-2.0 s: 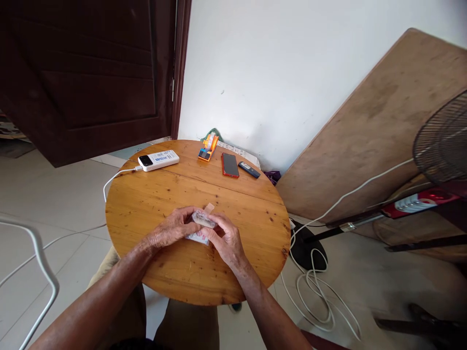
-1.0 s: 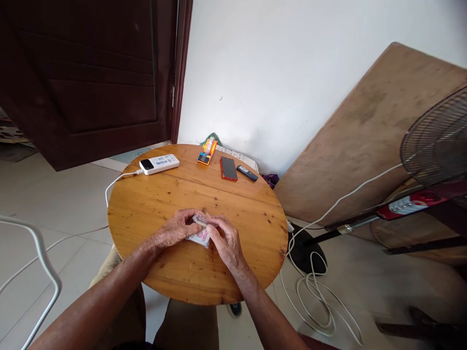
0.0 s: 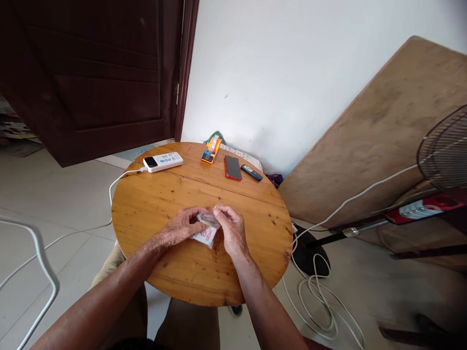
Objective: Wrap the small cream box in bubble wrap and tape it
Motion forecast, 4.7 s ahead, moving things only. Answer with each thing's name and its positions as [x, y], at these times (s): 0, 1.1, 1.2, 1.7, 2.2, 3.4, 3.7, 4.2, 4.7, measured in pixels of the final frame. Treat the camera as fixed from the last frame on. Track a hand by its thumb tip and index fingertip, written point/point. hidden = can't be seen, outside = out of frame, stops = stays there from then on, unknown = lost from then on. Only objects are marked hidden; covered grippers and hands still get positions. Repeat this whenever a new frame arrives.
left hand: [208, 227]/[211, 216] [197, 227]/[204, 216] [198, 226]/[204, 216] stops
right hand: [215, 210]/[214, 213] [214, 211]/[208, 213] [215, 212]/[209, 214] [214, 218]/[207, 220] [214, 218]/[208, 219] [218, 214]/[217, 205] [217, 208]/[217, 203] [213, 200]/[210, 191] [214, 215]/[207, 213]

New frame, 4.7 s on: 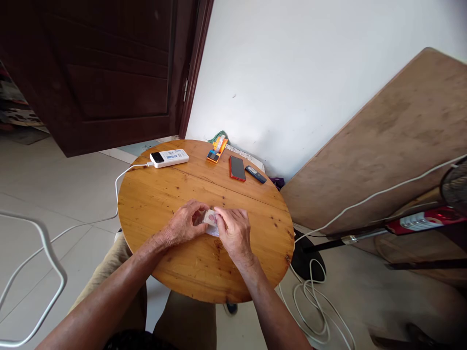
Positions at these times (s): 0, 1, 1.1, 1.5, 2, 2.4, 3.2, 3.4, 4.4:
left hand: [204, 223]/[208, 212] [209, 209]/[208, 201] [212, 208]/[213, 203] [215, 202]/[211, 206] [217, 205]/[216, 204] [219, 202]/[214, 207] [218, 205]/[214, 206] stops
right hand: [218, 214]/[211, 212] [219, 198]/[216, 195] [219, 197]/[216, 194] [222, 197]/[219, 194] [218, 200]/[217, 203] stops

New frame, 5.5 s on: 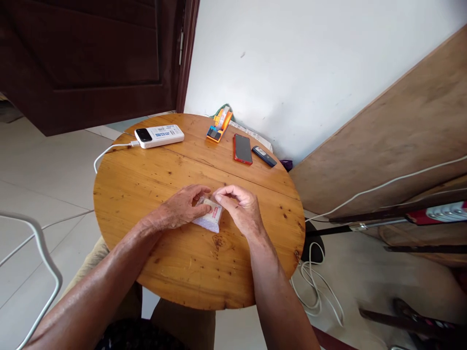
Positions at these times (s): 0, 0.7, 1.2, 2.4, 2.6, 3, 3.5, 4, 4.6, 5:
bubble wrap sheet: [209, 217] [201, 218] [204, 218] [204, 219] [210, 216] [213, 201] [209, 208] [207, 216] [212, 198] [212, 203]
strip of clear tape: [214, 196] hidden hidden hidden [212, 189] [226, 171] [231, 167] [210, 173] [210, 159] [212, 162]
left hand: [210, 206]/[211, 193] [202, 208]/[210, 201] [203, 207]/[211, 201] [212, 208]/[213, 196] [218, 215]/[215, 184] [208, 214]/[213, 178] [206, 202]/[212, 189] [202, 207]/[216, 177] [203, 189]/[202, 177] [210, 196]/[203, 192]
right hand: [217, 195]/[216, 198] [211, 215]/[203, 215] [218, 219]/[218, 203] [221, 196]/[214, 198] [227, 184]/[223, 186] [240, 162]/[236, 163] [242, 156]/[240, 157] [211, 187]/[215, 187] [237, 183]/[239, 189] [234, 182]/[222, 185]

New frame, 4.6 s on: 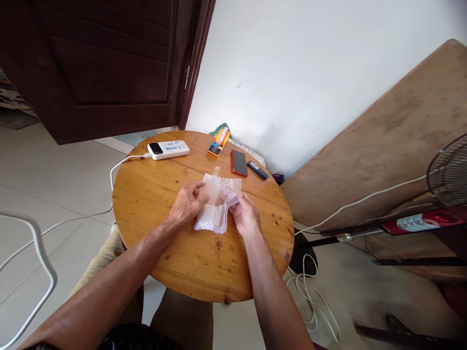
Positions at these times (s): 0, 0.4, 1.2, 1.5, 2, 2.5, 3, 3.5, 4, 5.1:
small cream box with red logo: hidden hidden [220, 213] [220, 213] [220, 213] [219, 214] [264, 218] [264, 218] [264, 218] [217, 208]
bubble wrap sheet: [217, 203] [217, 207] [220, 203] [222, 204] [221, 211] [214, 222] [215, 216] stops
strip of clear tape: [217, 171] [219, 173] [224, 177] stops
left hand: [207, 196]/[206, 186] [213, 203]/[207, 199] [203, 194]/[207, 183] [210, 191]/[210, 193] [202, 193]/[200, 199] [200, 210]/[206, 203] [197, 211]/[205, 203] [197, 206]/[206, 198] [206, 225]/[210, 204] [196, 202]/[207, 192]
right hand: [236, 192]/[237, 197] [234, 191]/[223, 193] [233, 199]/[231, 191] [231, 219]/[227, 210] [219, 252]/[214, 254] [223, 221]/[222, 202] [266, 221]/[271, 209] [216, 209]/[219, 197] [228, 207]/[227, 199] [219, 217]/[213, 197]

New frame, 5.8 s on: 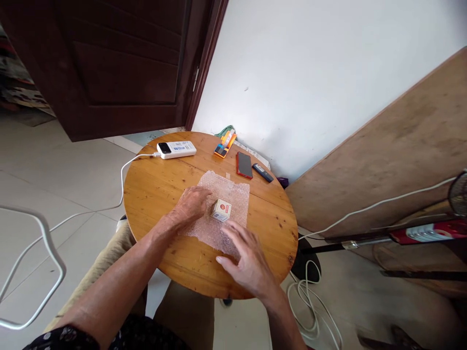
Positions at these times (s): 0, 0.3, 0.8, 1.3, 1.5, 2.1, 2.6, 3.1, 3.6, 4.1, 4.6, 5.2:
small cream box with red logo: [222, 210] [222, 210] [222, 210] [222, 210] [222, 210] [217, 224] [216, 221] [214, 220] [220, 225] [226, 230] stops
bubble wrap sheet: [219, 213] [219, 207] [221, 216] [225, 216] [224, 214] [219, 206] [216, 208] [215, 207] [226, 201] [232, 217] stops
left hand: [202, 201]/[212, 194] [214, 203]/[216, 194] [195, 234]/[199, 240] [213, 225]/[214, 227] [213, 220]/[214, 221] [213, 219]/[216, 219] [188, 211]/[185, 204] [200, 212]/[195, 217] [217, 226]/[217, 234] [215, 226]/[218, 229] stops
right hand: [223, 247]/[221, 225] [233, 236]/[226, 238] [229, 252]/[222, 257] [236, 234]/[235, 245] [235, 226]/[236, 238] [221, 238]/[216, 227] [218, 234]/[209, 223] [215, 230]/[210, 226] [221, 233]/[219, 208] [242, 234]/[244, 218] [239, 230]/[249, 214] [241, 226]/[245, 212]

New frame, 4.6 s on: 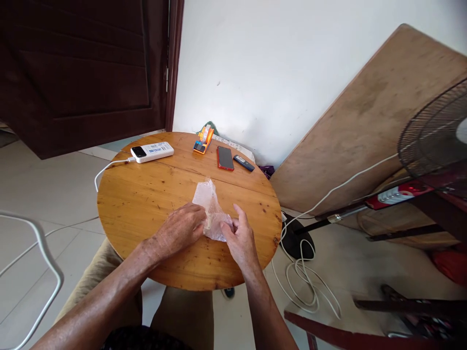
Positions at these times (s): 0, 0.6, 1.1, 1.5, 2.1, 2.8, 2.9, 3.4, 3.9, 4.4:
small cream box with red logo: [210, 225] [209, 222] [209, 225] [209, 221] [210, 219] [206, 216] [205, 217] [202, 217] [205, 217] [207, 216]
bubble wrap sheet: [212, 212] [214, 210] [211, 209] [209, 205] [214, 209] [207, 206] stops
left hand: [201, 221]/[204, 226] [201, 221]/[205, 224] [201, 222]/[207, 224] [200, 223]/[206, 226] [199, 224]/[212, 227] [198, 222]/[208, 203] [197, 223]/[205, 203] [199, 217]/[201, 212] [201, 219]/[208, 210] [200, 220]/[209, 209]
right hand: [224, 221]/[233, 204] [225, 217]/[228, 203] [216, 220]/[219, 206] [210, 209]/[217, 196] [221, 214]/[224, 203] [209, 207]/[212, 193] [209, 213]/[211, 194] [216, 216]/[217, 194] [223, 203]/[223, 195] [206, 195]/[210, 196]

